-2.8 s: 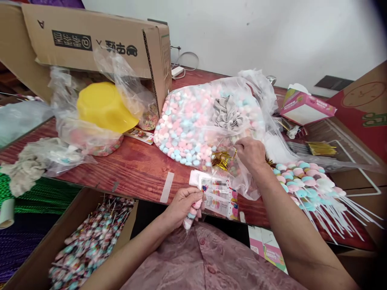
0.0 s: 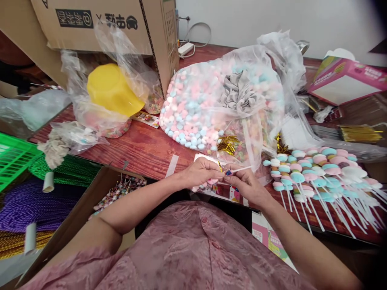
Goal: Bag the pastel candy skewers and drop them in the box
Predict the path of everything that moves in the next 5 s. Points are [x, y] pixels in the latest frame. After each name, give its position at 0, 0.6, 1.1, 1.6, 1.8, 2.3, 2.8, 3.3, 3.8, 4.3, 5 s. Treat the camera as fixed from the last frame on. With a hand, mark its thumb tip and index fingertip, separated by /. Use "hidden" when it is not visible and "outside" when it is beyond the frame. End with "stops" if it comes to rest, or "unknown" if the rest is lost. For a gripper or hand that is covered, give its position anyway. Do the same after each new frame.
bagged pastel candy skewer: [209, 181] [202, 205] [207, 181] [219, 156] [231, 143] [233, 158] hidden hidden hidden hidden hidden
pastel candy skewer: hidden hidden hidden hidden hidden hidden hidden hidden [330, 181] [281, 195] [288, 166]
gold twist tie: [221, 168] [226, 204] [221, 198] [217, 173] [224, 158] [213, 169] hidden hidden hidden hidden hidden
left hand: [227, 175]/[215, 183] [223, 223]/[216, 220] [214, 186]/[207, 184] [231, 163]/[233, 160] [224, 152]/[225, 141] [212, 175]/[217, 175] [126, 184]/[130, 185] [222, 190]/[226, 188] [227, 188]/[228, 187] [225, 183]/[225, 184] [231, 190]/[231, 190]
right hand: [223, 175]/[222, 180] [237, 224]/[222, 219] [225, 191]/[225, 196] [225, 166]/[228, 175] [233, 160]/[227, 163] [213, 173]/[218, 179] [232, 191]/[230, 197] [333, 208]/[325, 202] [341, 189]/[337, 179] [303, 197]/[296, 198] [310, 172]/[303, 171]

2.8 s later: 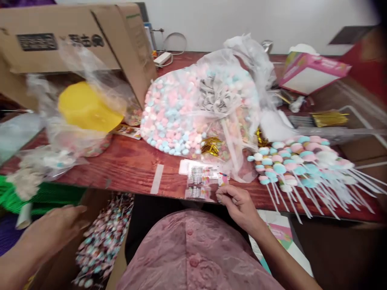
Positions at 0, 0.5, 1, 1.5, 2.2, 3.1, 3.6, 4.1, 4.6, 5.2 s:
pastel candy skewer: hidden hidden [303, 170] [263, 190] [265, 160] [258, 151] [258, 149] [253, 145] [281, 160] [262, 190]
left hand: [108, 204]/[113, 205] [209, 194]/[214, 191] [214, 191]/[216, 190] [212, 186]/[213, 187] [219, 192]/[218, 192] [217, 194]/[217, 190] [216, 194]/[218, 191] [214, 193]/[217, 192] [215, 193]/[217, 193] [224, 196]/[224, 198]
right hand: [217, 193]/[215, 200] [310, 195]/[302, 190] [313, 176]/[308, 167] [282, 189]/[277, 191] [284, 164]/[279, 163] [272, 158]/[265, 158] [270, 140]/[267, 146] [250, 132]/[252, 138] [310, 153]/[302, 157] [277, 192]/[271, 194]

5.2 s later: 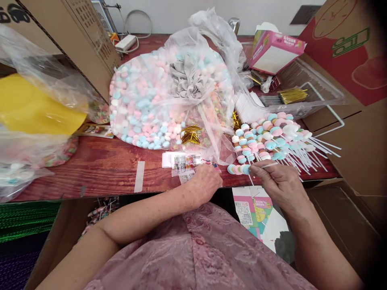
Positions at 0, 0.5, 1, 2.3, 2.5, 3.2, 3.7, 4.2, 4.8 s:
pastel candy skewer: [239, 169] [240, 167] [243, 170] [236, 168] [235, 168] [239, 170] [240, 169] [238, 168] [231, 160]
left hand: [208, 181]/[209, 183] [205, 186]/[203, 184] [197, 172]/[196, 173] [183, 167]/[184, 165] [183, 172]/[184, 169] [184, 166]/[187, 163] [174, 159]/[180, 158] [178, 172]/[180, 172] [179, 168]/[173, 170]
right hand: [252, 168]/[248, 171] [257, 166]/[253, 165] [261, 173]/[257, 172] unknown

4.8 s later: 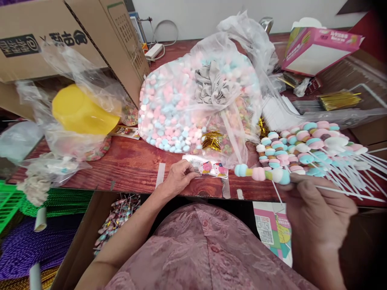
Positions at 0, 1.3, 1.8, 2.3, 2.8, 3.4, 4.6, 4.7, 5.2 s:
pastel candy skewer: [261, 174] [230, 178] [235, 182] [230, 180] [224, 183] [217, 185] [217, 189] [216, 187] [212, 193]
clear printed candy bag: [206, 168] [202, 175] [205, 178] [203, 178] [203, 183] [205, 185] [209, 191] [209, 188] [208, 194]
left hand: [199, 174]/[193, 175] [202, 180]/[195, 183] [201, 181]/[197, 185] [204, 187]/[197, 190] [202, 186]/[196, 190] [214, 191]/[212, 183] [229, 217]/[215, 200] [226, 206]/[218, 193] [230, 216]/[219, 201]
right hand: [298, 182]/[298, 178] [256, 178]/[253, 180] [263, 183]/[258, 181] [256, 185]/[252, 181] [251, 180]/[247, 181] [247, 192]/[243, 188] [235, 181]/[232, 187] [233, 177]/[234, 187] [220, 189]/[219, 198]

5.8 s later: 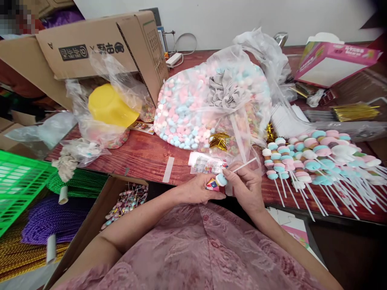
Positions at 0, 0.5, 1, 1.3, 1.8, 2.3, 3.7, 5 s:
pastel candy skewer: [216, 183] [214, 180] [213, 186] [211, 181] [214, 179] [207, 181] [208, 181] [181, 183]
clear printed candy bag: [212, 185] [212, 184] [212, 187] [209, 182] [214, 179] [207, 181] [208, 181] [181, 183]
left hand: [227, 199]/[219, 193] [231, 203]/[221, 193] [230, 204]/[219, 194] [223, 192]/[215, 185] [223, 186]/[223, 187] [212, 162]/[219, 163] [209, 183]/[205, 192] [191, 172]/[189, 182]
right hand: [224, 171]/[226, 182] [220, 165]/[224, 176] [224, 166]/[223, 170] [230, 161]/[234, 171] [221, 168]/[221, 175] [212, 173]/[214, 179] [213, 182]/[211, 184] [216, 134]/[211, 135]

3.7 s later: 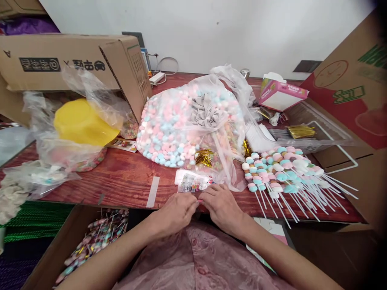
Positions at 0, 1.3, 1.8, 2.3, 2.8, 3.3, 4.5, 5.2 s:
pastel candy skewer: [197, 201] [170, 208] [175, 207] [172, 188] [179, 192] [181, 204] [188, 205] [193, 202]
clear printed candy bag: [197, 201] [170, 208] [175, 207] [171, 191] [179, 195] [181, 207] [188, 207] [193, 202]
gold twist tie: hidden hidden hidden [200, 142] [201, 159] [190, 177] [193, 190] [194, 189]
left hand: [199, 204]/[196, 214] [181, 195]/[178, 205] [182, 199]/[183, 210] [178, 174]/[181, 179] [188, 178]/[190, 177] [189, 185]/[190, 187] [196, 192]/[198, 196] [200, 191]/[196, 204]
right hand: [203, 202]/[201, 204] [202, 151]/[198, 152] [206, 141]/[205, 142] [209, 144]/[205, 144] [209, 158]/[204, 156] [202, 192]/[195, 190] [198, 192]/[190, 190] [200, 196]/[203, 200]

